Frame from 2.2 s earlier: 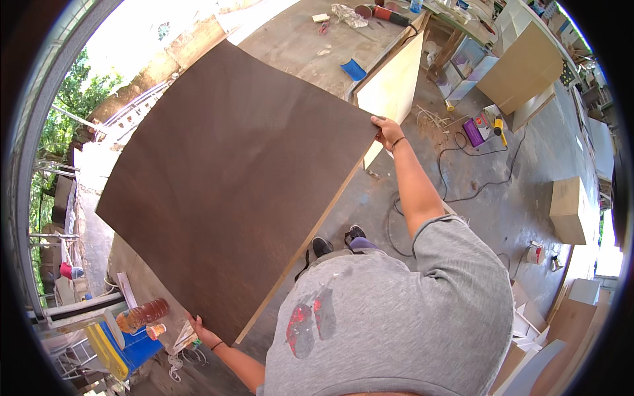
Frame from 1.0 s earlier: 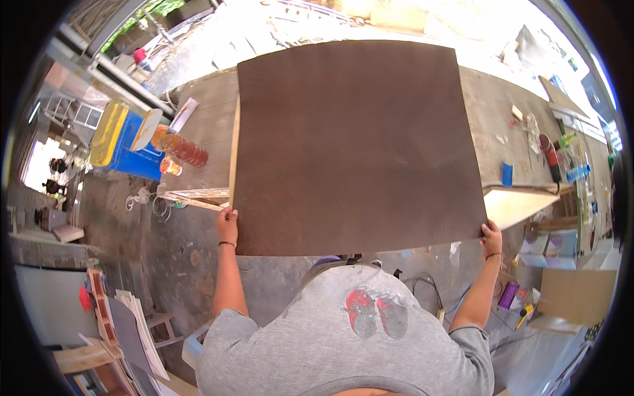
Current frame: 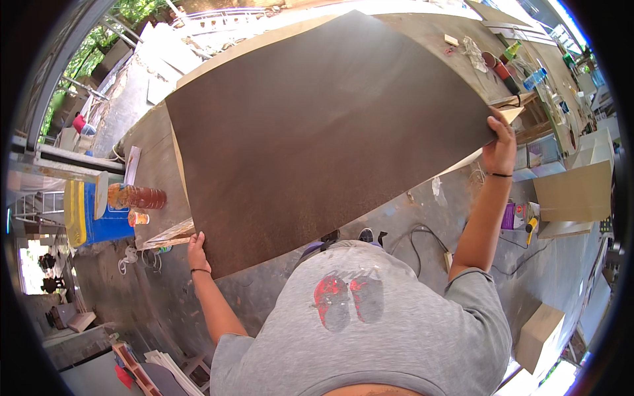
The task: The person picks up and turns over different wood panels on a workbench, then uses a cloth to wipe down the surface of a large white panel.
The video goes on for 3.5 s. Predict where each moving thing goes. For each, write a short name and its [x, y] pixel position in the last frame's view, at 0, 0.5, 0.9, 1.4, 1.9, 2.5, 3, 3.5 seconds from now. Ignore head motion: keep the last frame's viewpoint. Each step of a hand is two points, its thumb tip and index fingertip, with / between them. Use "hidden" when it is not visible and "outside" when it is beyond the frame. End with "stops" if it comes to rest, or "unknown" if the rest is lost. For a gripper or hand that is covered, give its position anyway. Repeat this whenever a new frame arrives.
large laminate sheet, brown on one side and white on the other: [322, 134] [307, 117] [283, 133] [283, 143] [294, 139] [288, 128] [377, 167] [489, 224]
left hand: [201, 232]/[201, 235] [204, 237]/[206, 235] [201, 228]/[203, 230] [207, 226]/[209, 224] [193, 234]/[191, 229] [185, 237]/[188, 235] [216, 201]/[216, 199] [372, 135]/[368, 132]
right hand: [491, 120]/[488, 107] [564, 109]/[554, 89] [520, 113]/[510, 98] [503, 98]/[494, 86] [475, 142]/[468, 131] [457, 140]/[456, 129] [560, 204]/[563, 192] [563, 348]/[574, 328]

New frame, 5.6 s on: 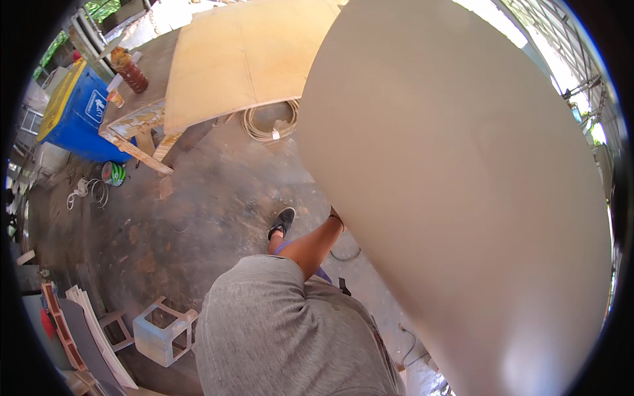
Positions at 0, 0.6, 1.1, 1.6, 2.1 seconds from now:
large laminate sheet, brown on one side and white on the other: [456, 188] [467, 220] [462, 238] [462, 249] [467, 258]
left hand: [350, 193]/[367, 194] [300, 171]/[319, 170] [292, 171]/[305, 173] [294, 173]/[298, 171] [309, 196]/[297, 182]

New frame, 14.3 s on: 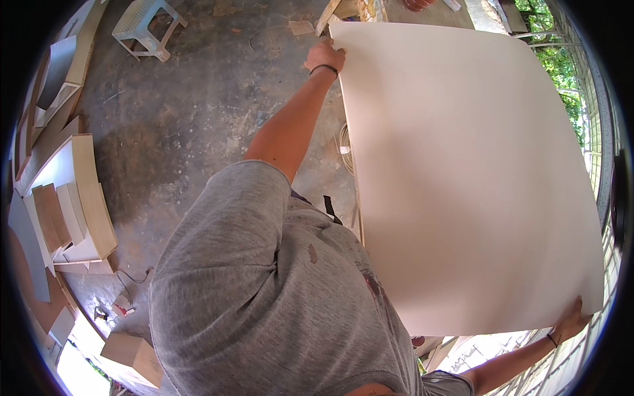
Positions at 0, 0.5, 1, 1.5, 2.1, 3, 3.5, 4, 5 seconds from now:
large laminate sheet, brown on one side and white on the other: [471, 178] [469, 179] [469, 178] [472, 186] [473, 214] [484, 216] [475, 217] [469, 215] [465, 209]
left hand: [344, 52]/[332, 42] [344, 53]/[331, 42] [350, 64]/[335, 57] [366, 132]/[347, 123] [371, 166]/[359, 164] [396, 223]/[375, 214] [381, 223]/[362, 222] [380, 224]/[357, 226] [377, 221]/[355, 223]
right hand: [582, 298]/[589, 301] [581, 299]/[588, 303] [580, 298]/[587, 304] [577, 294]/[586, 295] [567, 289]/[574, 290] [567, 290]/[574, 293] [565, 286]/[574, 289] [558, 283]/[568, 287] [551, 278]/[560, 282]

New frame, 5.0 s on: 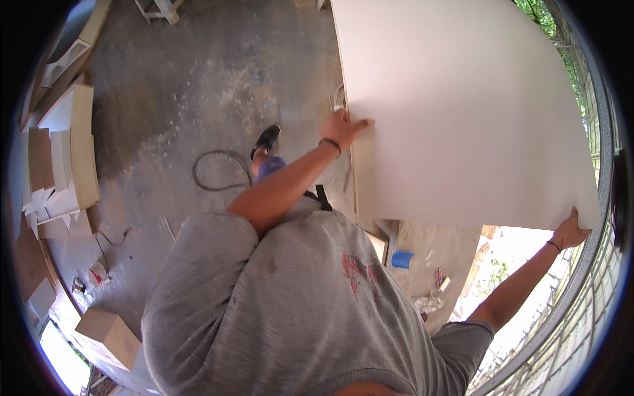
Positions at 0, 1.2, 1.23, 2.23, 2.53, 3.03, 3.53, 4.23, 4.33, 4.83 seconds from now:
large laminate sheet, brown on one side and white on the other: [466, 104] [462, 119] [462, 120] [464, 115] [460, 113] [453, 103] [447, 94] [439, 82] [439, 82] [431, 79]
left hand: [370, 124]/[345, 128] [368, 126]/[341, 129] [368, 126]/[340, 128] [360, 118]/[339, 131] [358, 120]/[338, 132] [354, 124]/[335, 133] [354, 125]/[340, 125] [329, 0]/[323, 2] outside/[323, 1] outside
right hand: [576, 207]/[586, 213] [567, 204]/[574, 211] [567, 204]/[574, 210] [563, 205]/[570, 213] [559, 205]/[566, 213] [552, 204]/[559, 215] [548, 205]/[555, 215] [541, 206]/[550, 213] [539, 206]/[548, 214] [534, 205]/[543, 215]

